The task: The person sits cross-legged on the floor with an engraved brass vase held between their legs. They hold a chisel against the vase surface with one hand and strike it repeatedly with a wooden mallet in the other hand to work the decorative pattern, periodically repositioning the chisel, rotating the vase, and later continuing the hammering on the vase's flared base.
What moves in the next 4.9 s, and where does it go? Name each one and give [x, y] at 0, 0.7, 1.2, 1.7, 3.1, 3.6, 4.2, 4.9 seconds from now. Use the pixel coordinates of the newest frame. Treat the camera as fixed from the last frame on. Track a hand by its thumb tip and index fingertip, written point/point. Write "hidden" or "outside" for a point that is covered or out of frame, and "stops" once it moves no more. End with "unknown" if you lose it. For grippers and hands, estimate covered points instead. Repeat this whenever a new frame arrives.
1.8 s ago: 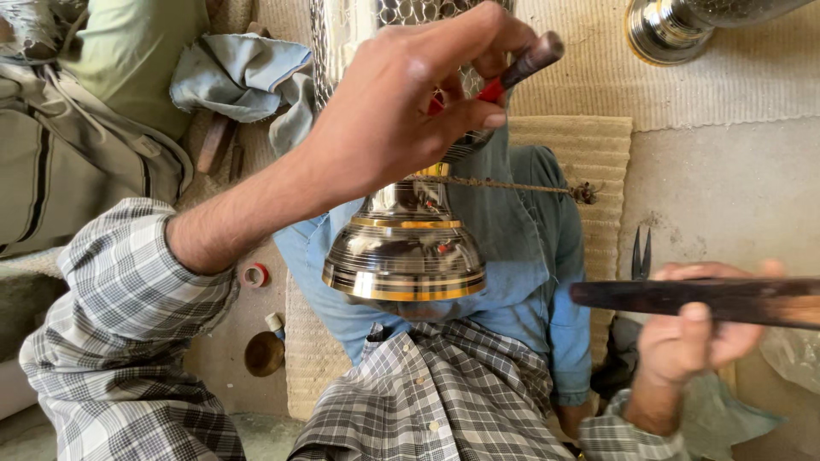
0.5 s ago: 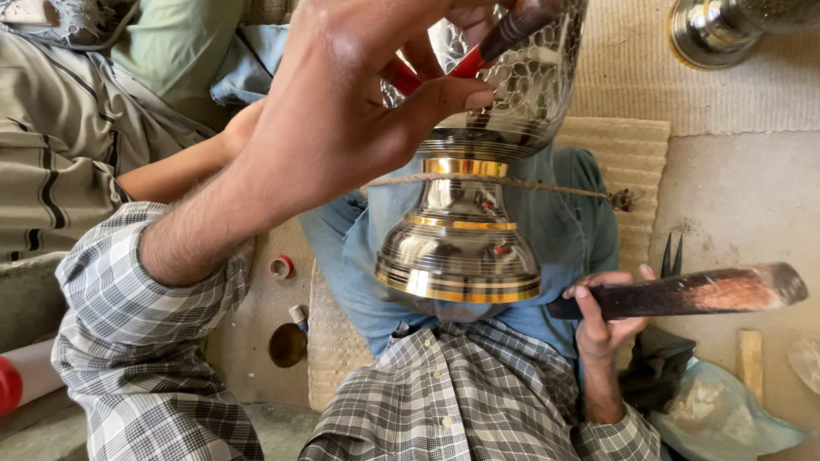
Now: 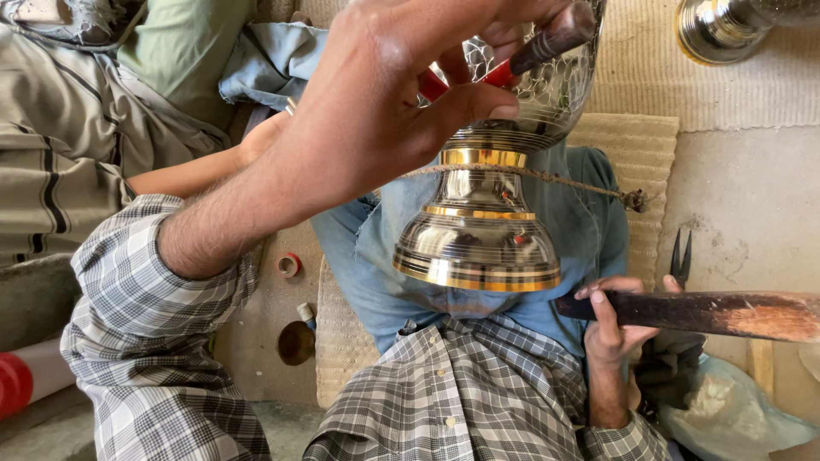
red-banded metal chisel: [523, 61] [574, 71] [617, 85] [649, 98] [655, 123] [659, 117] [656, 136] [617, 162]
dark wooden mallet stick: [698, 311] [696, 296] [692, 249] [713, 250] [700, 173] [742, 168] [716, 185] [714, 233]
engraved brass vase: [489, 122] [486, 127] [483, 133] [471, 132] stops
left hand: [482, 94]/[530, 19] [541, 102]/[600, 24] [577, 119]/[649, 53] [607, 122]/[697, 64] [635, 97]/[705, 86] [606, 114]/[694, 87] [620, 130]/[683, 110] [594, 149]/[668, 143]
right hand: [601, 287]/[670, 265] [588, 285]/[642, 252] [597, 285]/[637, 251] [603, 280]/[645, 256] [636, 237]/[749, 214] [661, 224]/[778, 186] [655, 234]/[773, 212] [606, 240]/[704, 232]

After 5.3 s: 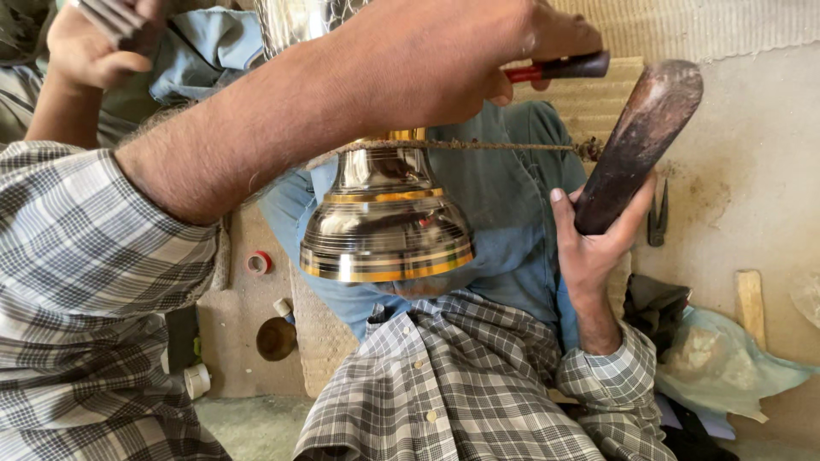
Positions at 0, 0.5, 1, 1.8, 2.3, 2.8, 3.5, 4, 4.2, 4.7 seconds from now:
red-banded metal chisel: [551, 69] [547, 90] [559, 68] [562, 22] [551, 54] [571, 81] [546, 88] [539, 67] [550, 40] [531, 54]
dark wooden mallet stick: [637, 147] [675, 155] [639, 115] [665, 79] [808, 172] [696, 123] [697, 174] [704, 127] [747, 122] [648, 90]
left hand: [511, 82]/[594, 32] [512, 90]/[589, 68] [516, 67]/[596, 26] [450, 30]/outside [462, 31]/[552, 20] [505, 55]/[616, 39] [504, 75]/[595, 62] [495, 59]/[562, 21] [466, 46]/[543, 11] [446, 42]/[536, 16]
right hand: [560, 191]/[653, 163] [576, 199]/[680, 170] [592, 193]/[685, 152] [668, 162]/[789, 98] [676, 170]/outside [610, 186]/[756, 147] [587, 201]/[716, 184] [603, 184]/[723, 145] [645, 168]/[803, 120] [670, 150]/[782, 95]

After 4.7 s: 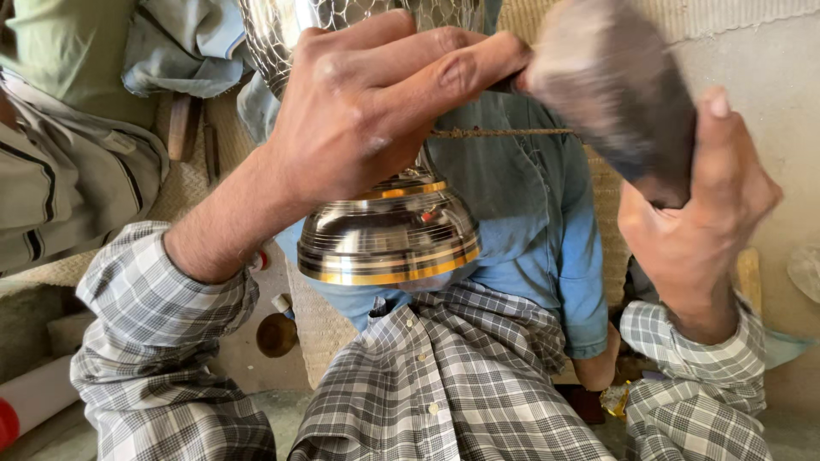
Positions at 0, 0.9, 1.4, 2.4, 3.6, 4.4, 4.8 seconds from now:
red-banded metal chisel: [510, 82] [505, 117] [522, 97] [499, 79] [519, 119] [505, 76] [529, 109]
dark wooden mallet stick: [621, 102] [642, 143] [632, 114] [627, 96] [702, 159] [790, 88] [785, 139]
left hand: [431, 69]/[513, 52] [471, 105]/[544, 86] [462, 110]/[538, 65] [429, 76]/[503, 53] [491, 145]/[560, 96] [429, 78]/[487, 51] [439, 98]/[504, 84]
right hand: [644, 155]/[735, 116] [561, 202]/[658, 181] [596, 184]/[695, 155] [657, 164]/[746, 104] [608, 188]/[696, 155] [724, 115]/[775, 65] [686, 146]/[730, 105]

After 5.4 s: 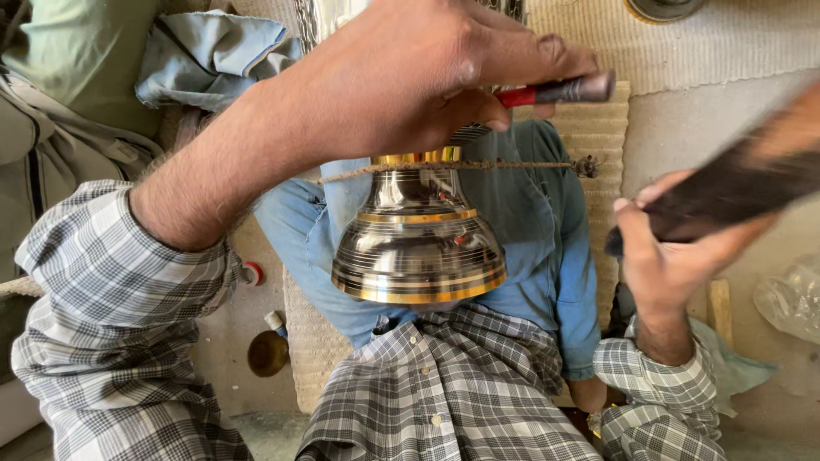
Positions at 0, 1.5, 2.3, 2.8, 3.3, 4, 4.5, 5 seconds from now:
red-banded metal chisel: [548, 92] [460, 141] [475, 137] [442, 121] [400, 136] [452, 179] [462, 146] [461, 117]
dark wooden mallet stick: [730, 186] [678, 139] [700, 216] [704, 143] [604, 107] [597, 186] [735, 249] [704, 111]
left hand: [500, 114]/[592, 67] [417, 123]/[459, 111] [435, 156]/[506, 114] [408, 135]/[432, 98] [368, 134]/[387, 111] [398, 156]/[469, 148] [426, 153]/[478, 117] [429, 130]/[461, 85]
right hand: [635, 210]/[763, 191] [645, 186]/[672, 152] [610, 220]/[716, 193] [631, 189]/[721, 143] [672, 164]/[677, 109] [641, 221]/[646, 199] [661, 215]/[735, 198] [653, 174]/[726, 118]

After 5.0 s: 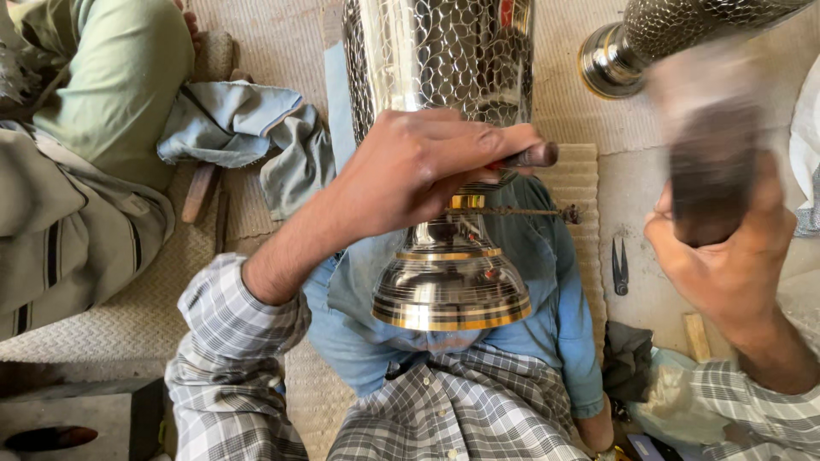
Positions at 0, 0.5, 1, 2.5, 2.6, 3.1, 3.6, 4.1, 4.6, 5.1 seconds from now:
red-banded metal chisel: [523, 158] [512, 173] [501, 188] [460, 181] [461, 184] [464, 197] [467, 210] [464, 194] [448, 173] hidden
dark wooden mallet stick: [711, 154] [564, 166] [654, 197] [610, 150] [560, 190] [569, 213] [591, 229] [599, 217] [629, 119] [507, 178]
left hand: [489, 170]/[529, 132] [422, 169]/[443, 154] [453, 189]/[490, 175] [430, 193]/[450, 168] [432, 195]/[443, 181] [430, 207]/[436, 196] [444, 196]/[495, 203] [437, 200]/[481, 177] [424, 179]/[441, 154] [406, 197]/[398, 188]
right hand: [666, 206]/[740, 156] [678, 202]/[648, 112] [679, 237]/[695, 167] [681, 204]/[683, 128] [692, 215]/[637, 143] [677, 245]/[627, 159] [646, 248]/[665, 201] [677, 224]/[676, 198] [669, 189]/[667, 100] [658, 186]/[537, 119]

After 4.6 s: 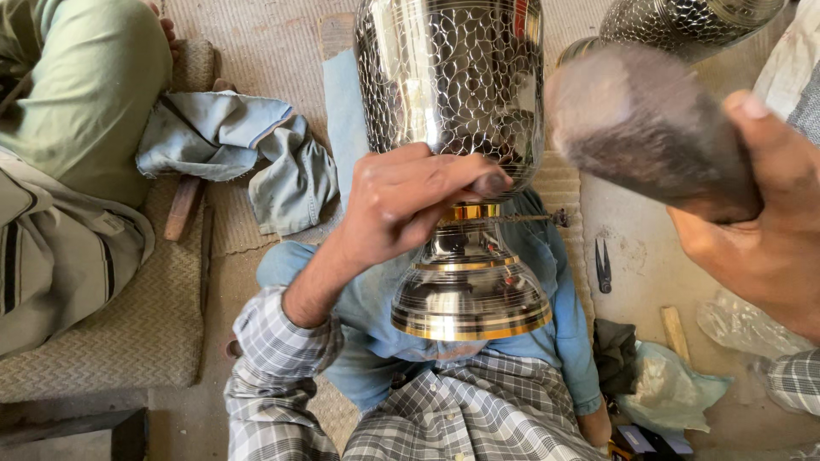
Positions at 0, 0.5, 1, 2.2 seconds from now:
dark wooden mallet stick: [653, 134] [546, 189] [597, 228] [612, 189]
left hand: [459, 192]/[483, 168] [427, 209]/[420, 200] [441, 202]/[471, 189] [468, 201]/[504, 180]
right hand: [684, 195]/[700, 119] [682, 193]/[587, 136] [681, 241]/[650, 179] [691, 212]/[703, 167]

